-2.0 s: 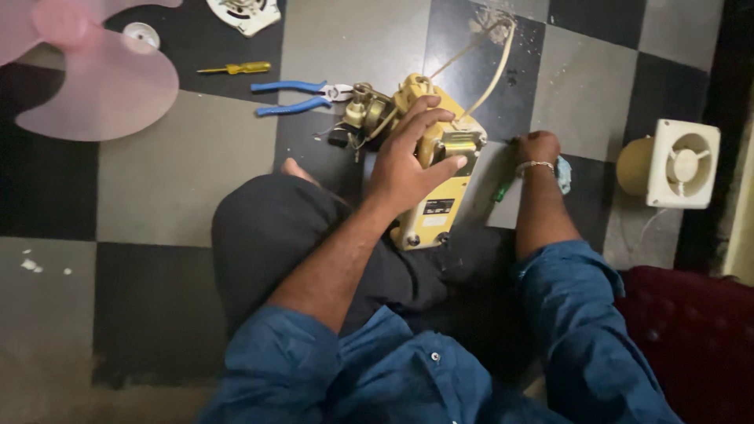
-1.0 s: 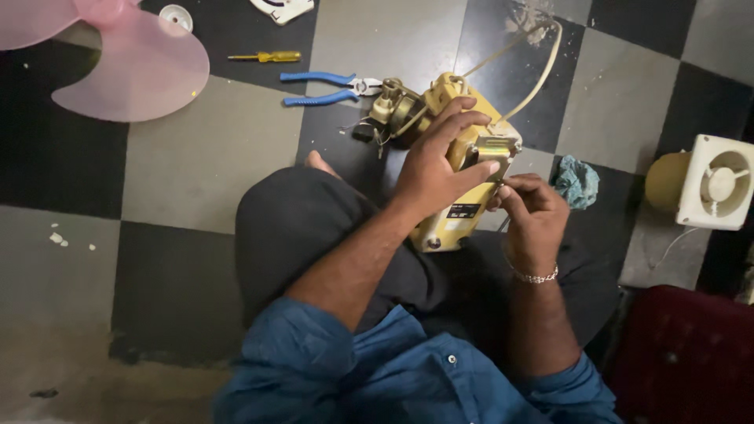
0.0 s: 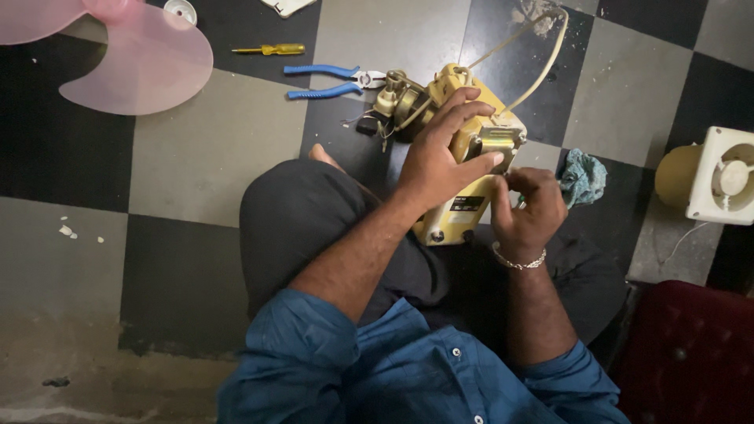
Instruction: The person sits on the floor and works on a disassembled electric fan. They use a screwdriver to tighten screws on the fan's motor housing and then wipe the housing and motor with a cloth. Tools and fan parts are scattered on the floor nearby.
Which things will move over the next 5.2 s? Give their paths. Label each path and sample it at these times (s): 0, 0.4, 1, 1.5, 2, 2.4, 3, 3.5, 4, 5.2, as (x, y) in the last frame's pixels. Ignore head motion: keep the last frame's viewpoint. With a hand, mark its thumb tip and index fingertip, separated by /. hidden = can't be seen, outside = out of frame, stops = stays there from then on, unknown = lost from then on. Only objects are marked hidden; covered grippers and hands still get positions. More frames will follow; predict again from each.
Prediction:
green-handled screwdriver: (525, 206) (525, 206) (528, 197) (657, 319) outside outside outside outside outside outside
left hand: (498, 160)/(487, 112) (496, 158)/(486, 110) (502, 158)/(494, 110) (504, 153)/(498, 104) (503, 151)/(496, 103) (502, 157)/(496, 110) (503, 157)/(497, 108) (502, 154)/(497, 106) (504, 154)/(499, 107) (508, 154)/(503, 104)
right hand: (497, 174)/(513, 176) (536, 162)/(538, 158) (529, 176)/(540, 174) (630, 248)/(677, 260) (577, 278)/(621, 295) (572, 277)/(614, 295) (566, 271)/(627, 288) (566, 270)/(612, 282) (562, 275)/(610, 283) (574, 274)/(610, 287)

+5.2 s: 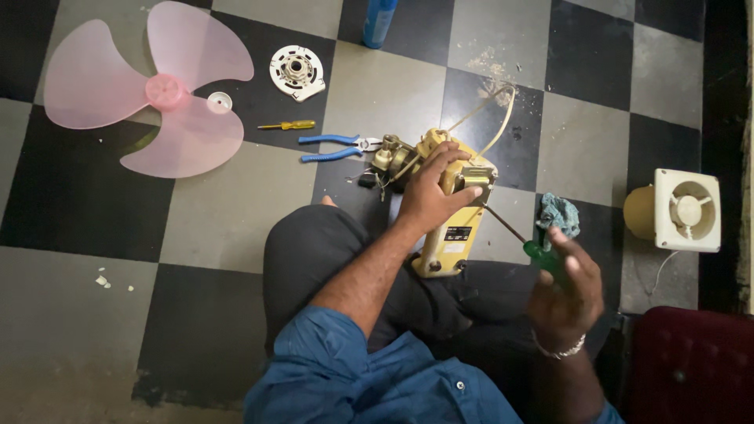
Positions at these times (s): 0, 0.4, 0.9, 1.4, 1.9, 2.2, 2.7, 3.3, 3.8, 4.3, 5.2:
green-handled screwdriver: (533, 249) (535, 246) (530, 249) (541, 240) (543, 238) (565, 229) (560, 217) (559, 211) (559, 204) (557, 209) (553, 210)
right hand: (543, 262)/(566, 259) (539, 267)/(560, 257) (531, 265)/(553, 254) (552, 255)/(585, 246) (555, 249)/(592, 242) (575, 244)/(615, 244) (574, 226)/(609, 227) (557, 227)/(587, 209) (568, 216)/(602, 198) (563, 217)/(596, 202) (554, 216)/(587, 200)

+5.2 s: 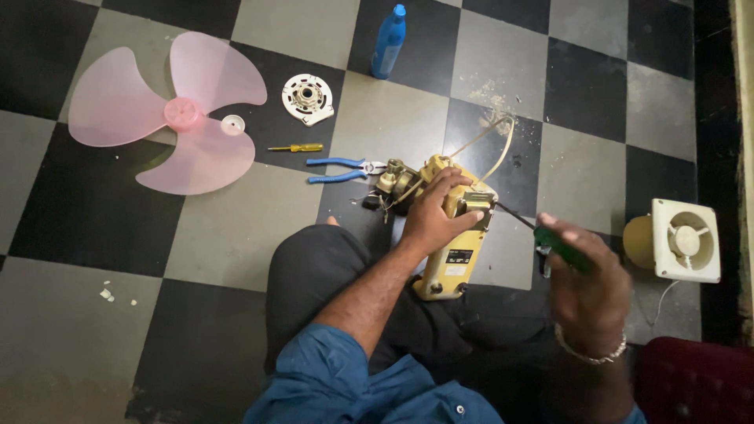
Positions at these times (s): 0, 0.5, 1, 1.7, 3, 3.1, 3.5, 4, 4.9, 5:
green-handled screwdriver: (544, 236) (544, 232) (546, 233) (545, 230) (544, 229) (544, 229) (547, 230) (545, 228) (515, 240) (514, 239)
right hand: (545, 242)/(575, 226) (548, 247)/(580, 228) (548, 244)/(578, 223) (551, 244)/(582, 227) (556, 233)/(589, 222) (555, 232)/(587, 219) (556, 234)/(586, 218) (556, 241)/(581, 226) (529, 255)/(557, 252) (526, 255)/(552, 250)

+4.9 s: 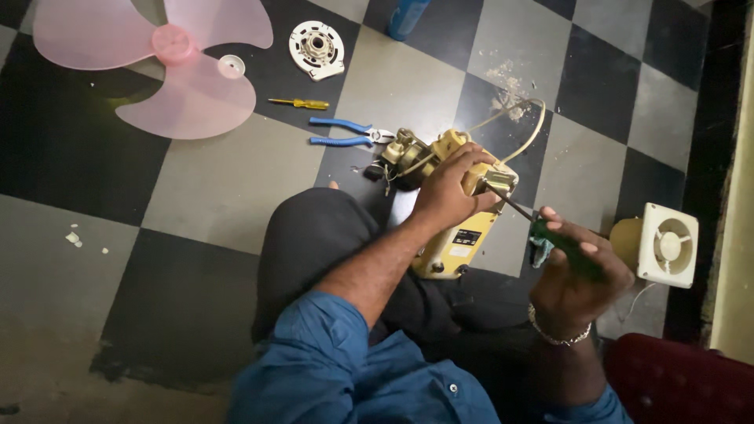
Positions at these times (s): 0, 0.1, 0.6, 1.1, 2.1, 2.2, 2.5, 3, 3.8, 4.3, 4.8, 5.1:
yellow fan housing with motor: (465, 214) (466, 215) (465, 215) (465, 214) (467, 212) (466, 213) (466, 220) (466, 226) (471, 232) stops
green-handled screwdriver: (542, 230) (541, 228) (538, 225) (531, 221) (566, 209) (566, 206) (580, 214) (563, 240) (570, 246) stops
left hand: (494, 200)/(488, 162) (495, 200)/(490, 163) (495, 200)/(488, 162) (496, 198)/(490, 162) (503, 197)/(495, 162) (501, 200)/(495, 164) (504, 206)/(499, 172) (507, 217)/(503, 184) (512, 221)/(507, 187) stops
right hand: (553, 246)/(588, 247) (550, 246)/(583, 244) (545, 243)/(574, 239) (532, 232)/(562, 222) (577, 228)/(604, 214) (573, 220)/(608, 206) (596, 226)/(633, 214) (581, 262)/(598, 254) (587, 278)/(601, 262) (586, 279)/(605, 274) (587, 276)/(607, 261) (584, 275)/(602, 259)

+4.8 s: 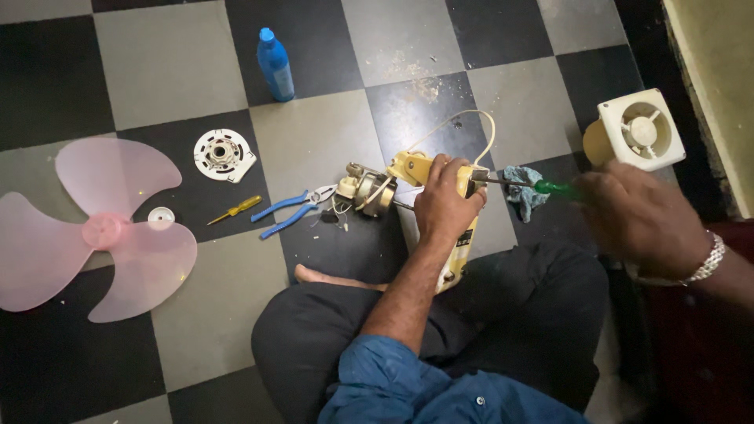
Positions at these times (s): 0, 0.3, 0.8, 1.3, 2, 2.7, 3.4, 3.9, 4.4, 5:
green-handled screwdriver: (543, 187) (542, 191) (544, 186) (543, 192) (545, 197) (562, 224) (562, 223) (550, 229) (557, 221) (559, 222)
left hand: (484, 193)/(464, 162) (484, 191)/(464, 160) (482, 189)/(462, 160) (482, 192)/(462, 162) (484, 193)/(462, 163) (487, 193)/(462, 160) (478, 208)/(464, 161) stops
right hand: (576, 213)/(588, 189) (571, 215)/(581, 191) (583, 213)/(600, 202) (574, 199)/(587, 205) (564, 200)/(572, 218) (579, 236)/(576, 222) (580, 235)/(576, 221) (585, 250)/(556, 226) (567, 236)/(562, 209) (565, 238)/(571, 218)

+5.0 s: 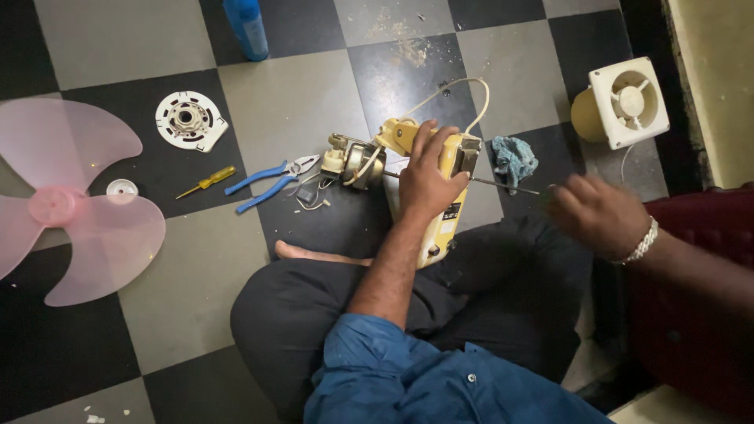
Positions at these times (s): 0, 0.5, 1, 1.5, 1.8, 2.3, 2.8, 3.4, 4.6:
yellow fan housing with motor: (441, 191) (443, 190) (444, 190) (443, 191) (444, 187) (435, 175) (419, 152) (409, 150) (415, 145)
green-handled screwdriver: (544, 196) (546, 195) (545, 197) (547, 203) (562, 190) (469, 203) (471, 132) hidden hidden
blue-green cloth: (512, 161) (512, 161) (512, 161) (512, 161) (512, 161) (512, 161) (512, 161) (503, 145) (363, 220)
left hand: (465, 176)/(454, 128) (467, 176)/(455, 126) (468, 177)/(456, 127) (469, 178)/(453, 126) (470, 173)/(416, 126) (447, 162)/(433, 154) (413, 143)/(417, 127) (374, 139)/(402, 130) (381, 128)/(401, 124)
right hand: (549, 211)/(557, 192) (549, 211)/(555, 188) (549, 208)/(556, 191) (544, 212)/(561, 202) (557, 195)/(556, 187) (466, 182)/(460, 177) (468, 141)/(469, 139) (497, 151)/(521, 139) (412, 216)/(395, 202)

